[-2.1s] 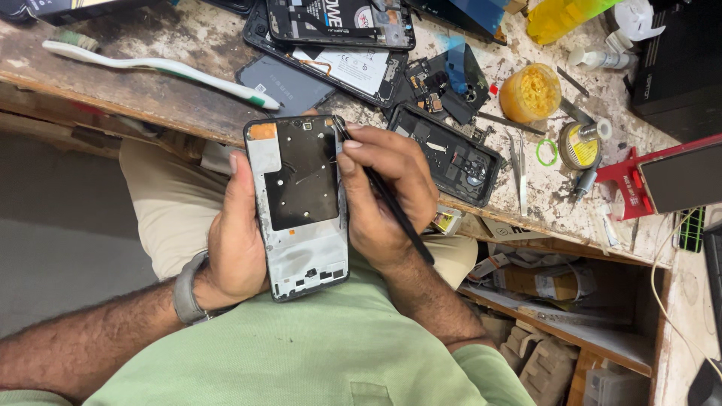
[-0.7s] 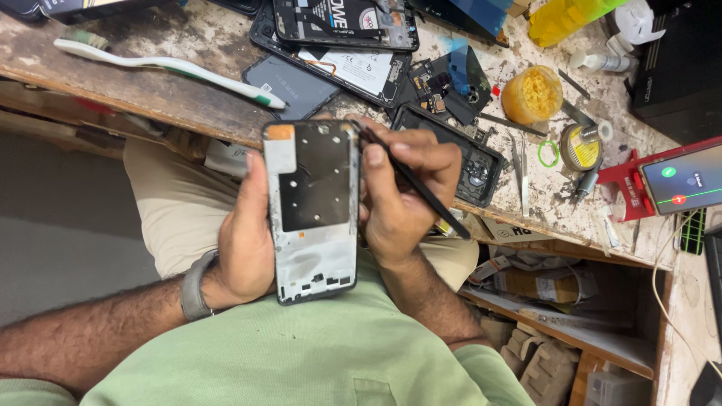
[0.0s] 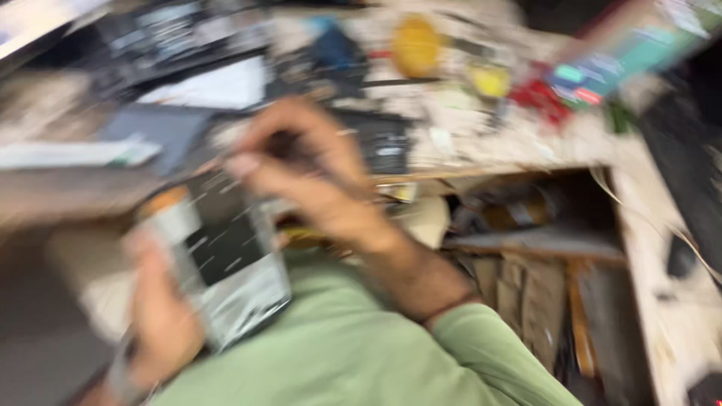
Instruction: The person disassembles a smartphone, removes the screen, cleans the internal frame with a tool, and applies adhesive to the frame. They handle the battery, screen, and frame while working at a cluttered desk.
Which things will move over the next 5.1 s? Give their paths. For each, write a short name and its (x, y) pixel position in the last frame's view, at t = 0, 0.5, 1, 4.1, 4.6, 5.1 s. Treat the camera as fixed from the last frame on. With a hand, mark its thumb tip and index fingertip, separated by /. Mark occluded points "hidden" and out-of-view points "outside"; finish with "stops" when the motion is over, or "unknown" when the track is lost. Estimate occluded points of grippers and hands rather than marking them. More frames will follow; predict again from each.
silver and black smartphone frame: (218, 255) (230, 237) (254, 227) hidden (253, 208) (259, 214)
black tweezers: (316, 167) (340, 162) (363, 168) (536, 177) (411, 211) (426, 197)
left hand: (100, 222)/(202, 187) (203, 155)/(280, 149) (157, 172)/(252, 154) unknown
right hand: (248, 167)/(258, 156) (286, 168)/(293, 162) (311, 163)/(319, 141) (542, 151)/(543, 126) (382, 197)/(392, 176) (390, 177)/(397, 161)

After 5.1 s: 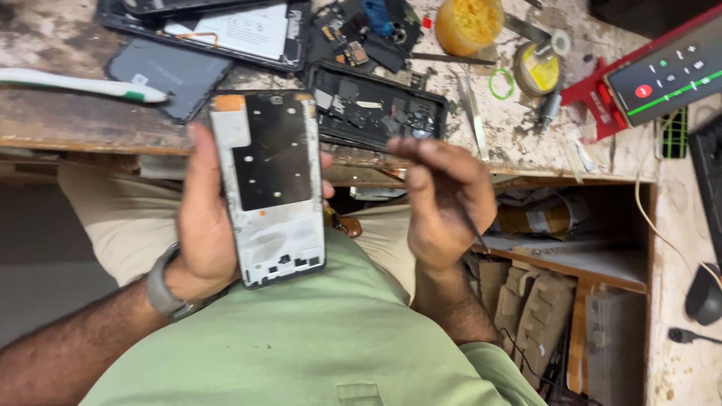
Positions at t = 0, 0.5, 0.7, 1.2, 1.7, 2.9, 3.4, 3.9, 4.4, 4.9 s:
silver and black smartphone frame: (270, 186) (262, 190) (264, 192) (265, 188) (287, 187) (290, 201) (288, 205) stops
black tweezers: (453, 196) (469, 146) (468, 126) (456, 118) (421, 188) (387, 170) (393, 165) (399, 161) stops
left hand: (189, 127)/(302, 125) (181, 133)/(290, 125) (184, 133)/(293, 129) (187, 127)/(295, 125) (212, 121)/(315, 123) (219, 142)/(315, 146) (220, 144)/(319, 153) (219, 144)/(316, 151) (219, 147)/(315, 154) (223, 154)/(316, 162)
right hand: (417, 168)/(429, 151) (399, 174)/(459, 102) (396, 180)/(451, 100) (397, 164)/(440, 87) (395, 164)/(410, 139) (352, 153)/(357, 146) (358, 150)/(362, 144) (361, 147)/(367, 142) (359, 149)/(366, 144) (366, 154)/(372, 148)

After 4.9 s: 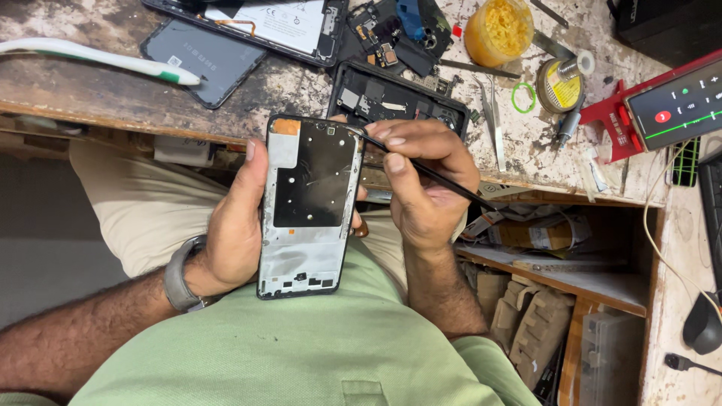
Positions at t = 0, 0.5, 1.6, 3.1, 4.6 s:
silver and black smartphone frame: (310, 206) (301, 165) (319, 189) (307, 206) (291, 212)
black tweezers: (423, 169) (456, 199) (470, 200) (391, 181) (373, 192)
left hand: (248, 146)/(338, 161) (295, 123)/(357, 154) (267, 111)/(362, 139) (276, 136)/(341, 143) (261, 158)/(304, 145)
right hand: (391, 157)/(397, 152) (415, 189)/(425, 186) (438, 139)/(410, 108) (343, 154)/(359, 152) (328, 171)/(341, 164)

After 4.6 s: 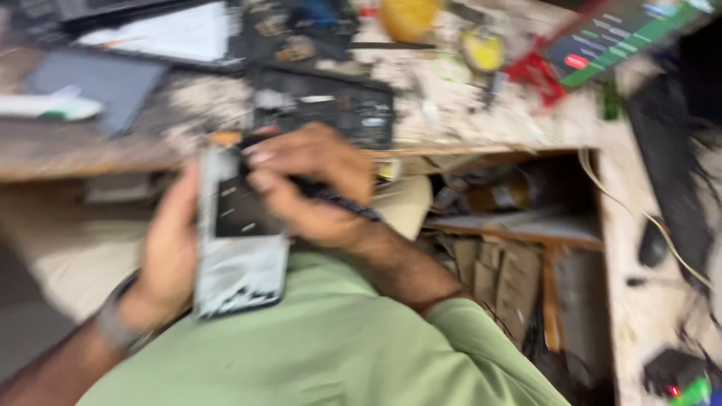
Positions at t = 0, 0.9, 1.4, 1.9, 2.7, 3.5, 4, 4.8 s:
silver and black smartphone frame: (241, 223) (242, 183) (215, 145) (241, 136) (236, 131) (183, 86) (147, 62) (150, 68)
black tweezers: (314, 186) (385, 162) (286, 241) (289, 222) (269, 219) (238, 244) (242, 247) (231, 241)
left hand: (195, 175)/(241, 153) (167, 114)/(257, 86) (145, 81)/(218, 87) (167, 71)/(238, 52) (157, 80)/(231, 56) (55, 40)/(196, 27) (4, 22)/(160, 2) (7, 13)/(163, 2)
right hand: (264, 175)/(273, 165) (372, 153)/(382, 119) (240, 262)/(214, 174) (247, 274)/(214, 164) (233, 282)/(219, 181) (189, 312)/(186, 202) (184, 297)/(170, 200) (192, 281)/(172, 194)

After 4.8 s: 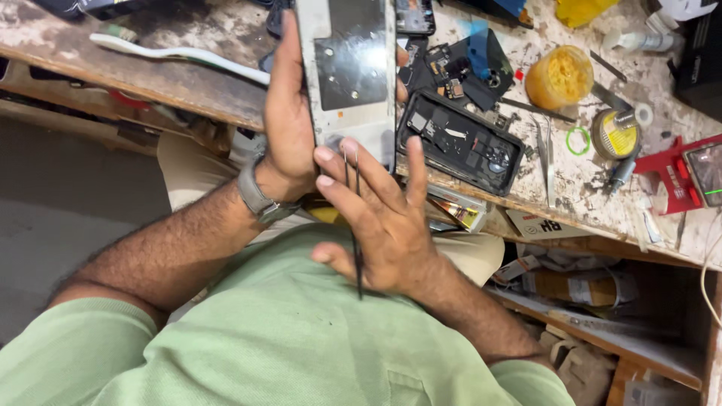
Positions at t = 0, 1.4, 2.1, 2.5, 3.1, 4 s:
silver and black smartphone frame: (350, 77) (357, 165) (355, 165) (356, 169) (359, 169) (375, 150)
black tweezers: (354, 223) (388, 207) (406, 199) (400, 217) (415, 179) (363, 260)
left hand: (286, 19)/(382, 35) (363, 89)/(419, 102) (365, 89)/(422, 103) (367, 97)/(426, 116) (370, 95)/(427, 111) (376, 75)/(430, 94)
right hand: (312, 243)/(329, 171) (354, 187)/(361, 179) (360, 186)/(366, 182) (372, 161)/(379, 162) (366, 182)/(377, 183) (347, 207)/(359, 202)

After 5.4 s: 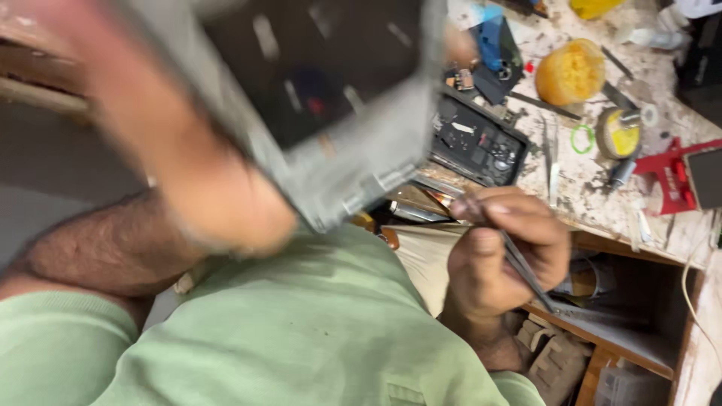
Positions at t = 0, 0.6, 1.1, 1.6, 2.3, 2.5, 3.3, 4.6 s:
silver and black smartphone frame: (310, 62) (253, 53) (292, 70) (297, 85) (326, 148) (328, 149) (332, 162) (329, 161)
black tweezers: (510, 254) (423, 227) (407, 196) (406, 190) (415, 148) (420, 150) stops
left hand: (199, 23)/(298, 32) (95, 7)/(230, 1) (147, 8)/(290, 24) (184, 29)/outside (243, 97)/(316, 49) (243, 98)/(317, 49) (252, 111)/(325, 58) (252, 110)/(324, 59)
right hand: (475, 232)/(493, 215) (390, 189)/(409, 187) (379, 156)/(398, 155) (378, 151)/(398, 153) (385, 105)/(404, 104) (386, 107)/(404, 104) (400, 112)/(411, 107) (395, 113)/(406, 105)

